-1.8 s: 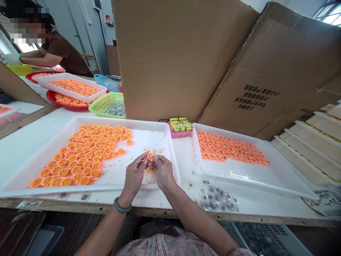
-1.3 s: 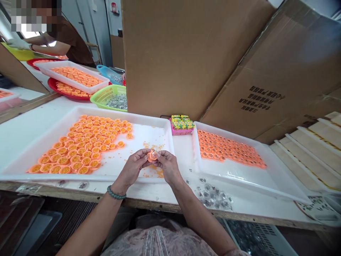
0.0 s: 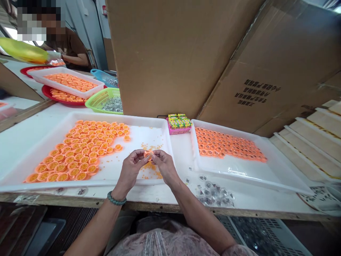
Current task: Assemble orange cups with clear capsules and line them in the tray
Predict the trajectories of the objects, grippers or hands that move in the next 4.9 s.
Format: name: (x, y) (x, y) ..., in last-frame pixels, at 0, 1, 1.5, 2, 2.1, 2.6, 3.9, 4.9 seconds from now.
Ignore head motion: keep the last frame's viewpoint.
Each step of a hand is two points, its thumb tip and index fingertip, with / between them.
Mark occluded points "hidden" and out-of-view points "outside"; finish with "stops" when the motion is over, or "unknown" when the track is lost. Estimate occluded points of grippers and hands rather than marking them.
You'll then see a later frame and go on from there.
orange plastic cup: (149, 154) (186, 155) hidden hidden hidden hidden hidden hidden
orange plastic cup: (127, 139) (127, 139) (127, 139) (127, 139) (127, 139) (126, 139) (150, 156) (150, 156)
left hand: (149, 157)/(147, 152) (160, 165)/(157, 155) unknown
right hand: (152, 154)/(150, 154) (189, 154)/(186, 153) unknown

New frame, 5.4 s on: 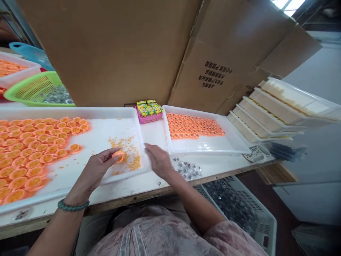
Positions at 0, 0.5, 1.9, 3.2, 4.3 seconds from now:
orange plastic cup: (118, 156) (115, 158) (112, 152) (116, 155) (116, 156)
clear capsule: hidden hidden (124, 150) (124, 149) (115, 153)
left hand: (122, 156)/(121, 149) (118, 153)/(117, 152) (108, 147)/(110, 149) (119, 159)/(118, 150) (119, 162)/(120, 151)
right hand: (148, 153)/(143, 145) (164, 167)/(159, 167) (125, 155)/(121, 150) (122, 153)/(124, 148) (116, 157)/(120, 151)

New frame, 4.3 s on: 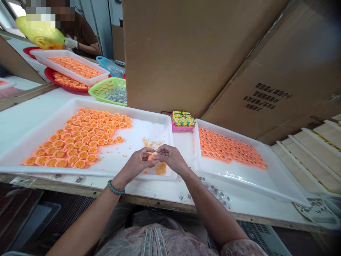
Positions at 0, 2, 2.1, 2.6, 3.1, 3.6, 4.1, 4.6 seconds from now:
orange plastic cup: (152, 156) (242, 162) hidden hidden hidden hidden hidden hidden
orange plastic cup: hidden hidden hidden (127, 125) (127, 137) (145, 147) (149, 152) (152, 154)
left hand: (156, 163)/(157, 153) (159, 158)/(155, 156) (163, 161)/(159, 159) (157, 159)/(157, 164) (152, 155)/(152, 163) (147, 147)/(146, 144) (149, 151)/(149, 148) (151, 155)/(151, 152)
right hand: (154, 158)/(156, 154) (252, 156)/(255, 156) (245, 152)/(246, 151) (128, 127)/(125, 126) (127, 140)/(125, 136) (145, 151)/(143, 146) (152, 157)/(148, 147) (154, 157)/(150, 154)

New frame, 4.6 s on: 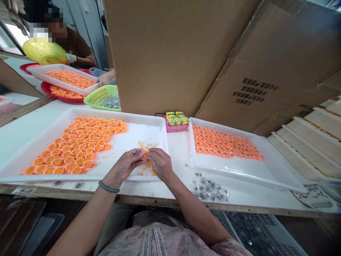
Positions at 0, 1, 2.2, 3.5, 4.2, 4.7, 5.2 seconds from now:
orange plastic cup: (145, 154) (144, 154) (139, 153) (140, 152) (166, 152) hidden hidden
clear capsule: hidden hidden (154, 157) (141, 150) hidden hidden hidden
left hand: (144, 155)/(144, 152) (148, 157)/(146, 151) (142, 150)/(142, 147) (145, 155)/(144, 147) (152, 157)/(149, 150) unknown
right hand: (148, 156)/(144, 154) (184, 170)/(181, 168) (155, 155)/(156, 151) (144, 154)/(143, 151) (169, 149)/(168, 150) unknown

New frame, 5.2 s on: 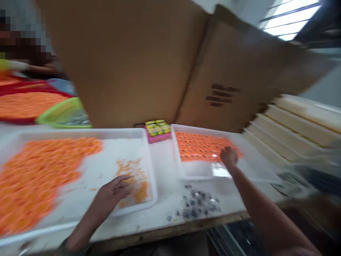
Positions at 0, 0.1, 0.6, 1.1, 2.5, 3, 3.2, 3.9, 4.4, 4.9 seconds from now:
orange plastic cup: hidden hidden hidden hidden (110, 173) (116, 176) (114, 175) (112, 180) (115, 183) (117, 182)
left hand: (129, 188)/(129, 180) (129, 187)/(131, 180) (109, 181)/(116, 187) (108, 183)/(116, 189) (99, 175)/(108, 168) (109, 177)/(115, 174) (103, 173)/(114, 171) (107, 174)/(113, 174) (114, 177)/(117, 176) (118, 179)/(119, 177)
right hand: (212, 141)/(206, 145) (198, 137)/(194, 139) (77, 149)/(77, 143) (79, 160)/(83, 148) (111, 177)/(107, 171) (116, 180)/(114, 173) (126, 178)/(121, 166) (136, 183)/(134, 185) (125, 178)/(120, 177) (177, 200)/(175, 203)

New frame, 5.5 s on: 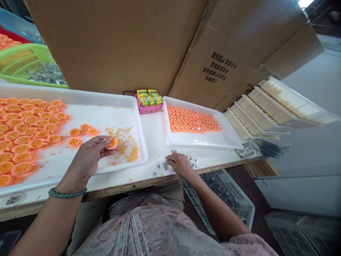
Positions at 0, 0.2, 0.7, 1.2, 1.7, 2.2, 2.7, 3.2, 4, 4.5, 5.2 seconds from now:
orange plastic cup: (111, 144) (111, 144) (112, 144) (109, 148) (106, 150) (109, 144) (112, 145) (112, 147) (109, 144) stops
clear capsule: hidden (162, 151) (154, 142) (115, 141) (113, 143) (119, 138) (114, 139) (111, 144) (109, 142) hidden hidden
left hand: (112, 139)/(112, 139) (113, 140)/(112, 139) (112, 139)/(113, 139) (114, 140)/(114, 143) (112, 140)/(111, 144) (106, 136)/(112, 139) (110, 140)/(116, 138) (112, 141)/(119, 139) (114, 144)/(116, 138) (116, 144)/(118, 139) (116, 146)/(118, 140)
right hand: (166, 161)/(165, 161) (162, 150)/(160, 151) (154, 140)/(153, 143) (116, 137)/(113, 142) (113, 144)/(110, 139) (121, 142)/(120, 139) (115, 141)/(116, 140) (110, 142)/(113, 141) (115, 148)/(107, 136) (116, 148)/(108, 140) (115, 150)/(108, 141)

